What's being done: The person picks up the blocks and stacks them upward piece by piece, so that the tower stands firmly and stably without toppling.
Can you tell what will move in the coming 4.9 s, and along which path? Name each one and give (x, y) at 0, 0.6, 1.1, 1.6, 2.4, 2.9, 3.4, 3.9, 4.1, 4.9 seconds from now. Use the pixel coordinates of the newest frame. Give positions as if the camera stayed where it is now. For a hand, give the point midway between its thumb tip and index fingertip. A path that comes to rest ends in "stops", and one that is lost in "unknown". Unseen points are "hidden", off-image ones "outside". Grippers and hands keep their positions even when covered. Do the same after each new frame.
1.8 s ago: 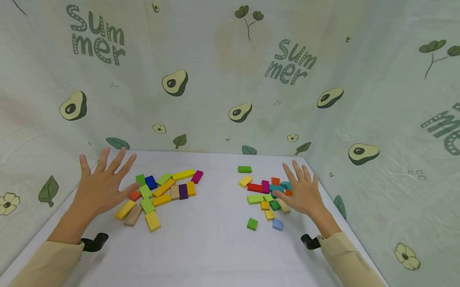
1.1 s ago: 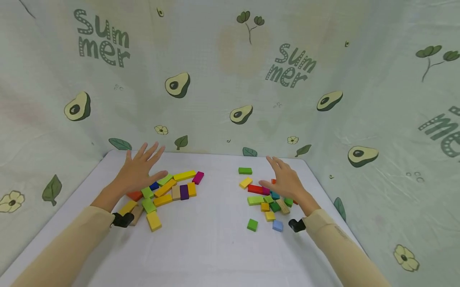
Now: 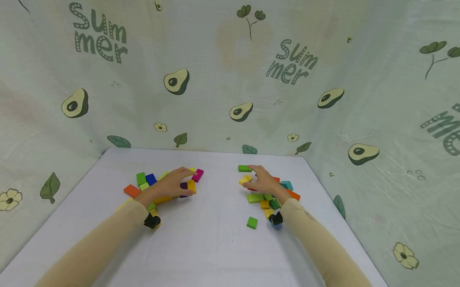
orange-yellow block: (192, 187) (192, 187) (192, 188) (194, 190) (198, 196) (201, 197) (204, 200) stops
pale yellow block: (245, 180) (245, 180) (244, 180) (243, 182) (234, 189) (229, 196) (224, 200) (218, 202) (219, 202) (212, 202)
left hand: (194, 185) (195, 190) (194, 191) (196, 193) (200, 199) (203, 200) (207, 203) stops
right hand: (246, 177) (246, 181) (246, 182) (243, 183) (233, 191) (228, 198) (223, 202) (218, 206) (218, 205) (212, 205)

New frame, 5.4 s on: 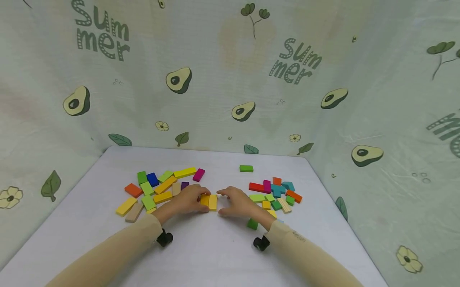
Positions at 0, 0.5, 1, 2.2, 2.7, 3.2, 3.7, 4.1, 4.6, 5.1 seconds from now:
light green block: (257, 198) (257, 198) (256, 199) (245, 202) (228, 201) (221, 203) stops
right hand: (218, 205) (251, 202) (255, 202) (245, 206) (227, 205) (219, 206) (218, 206) (220, 205) (247, 190) (253, 191)

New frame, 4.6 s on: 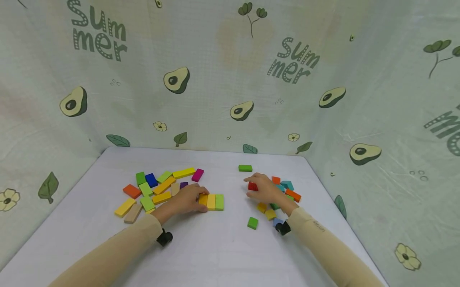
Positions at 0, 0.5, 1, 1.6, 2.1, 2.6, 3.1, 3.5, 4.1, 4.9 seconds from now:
red block: (253, 187) (254, 187) (251, 191) (249, 194) (236, 200) (229, 202) stops
right hand: (246, 189) (252, 190) (252, 193) (250, 198) (236, 202) (228, 206) (222, 206) (221, 206) (225, 205) (227, 205)

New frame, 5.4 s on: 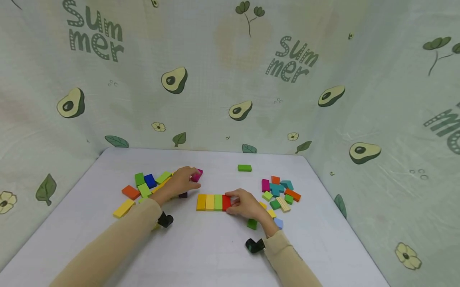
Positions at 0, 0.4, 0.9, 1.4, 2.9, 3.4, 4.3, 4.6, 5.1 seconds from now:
magenta block: (197, 175) (197, 174) (200, 175) (209, 182) (222, 191) stops
left hand: (199, 181) (198, 177) (198, 178) (206, 183) (220, 193) (217, 190) (187, 193) (184, 195) (188, 192)

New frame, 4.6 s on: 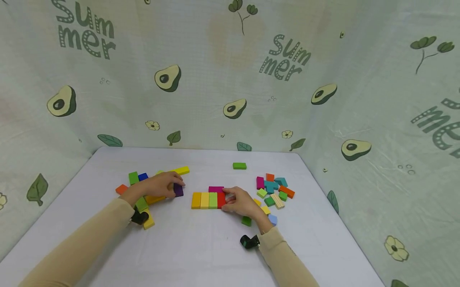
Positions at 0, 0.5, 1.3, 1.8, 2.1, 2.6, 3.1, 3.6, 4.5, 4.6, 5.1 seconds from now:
dark purple block: (178, 190) (183, 189) (188, 186) (199, 188) stops
left hand: (179, 193) (182, 191) (188, 188) (198, 189) (199, 189) (202, 191) (202, 191) (193, 186) (174, 197) stops

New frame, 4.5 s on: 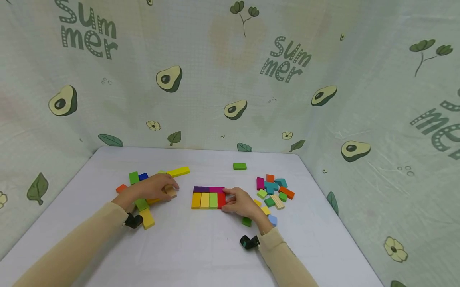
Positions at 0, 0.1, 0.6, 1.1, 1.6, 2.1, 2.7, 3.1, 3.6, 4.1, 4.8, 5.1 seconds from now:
natural wood block: (171, 192) (173, 193) (176, 195) (177, 195) (186, 198) (205, 207) (216, 211) stops
left hand: (174, 197) (175, 198) (176, 197) (176, 197) (185, 202) (204, 210) (216, 216) (218, 216) (219, 216) (217, 215) (172, 195) (160, 199)

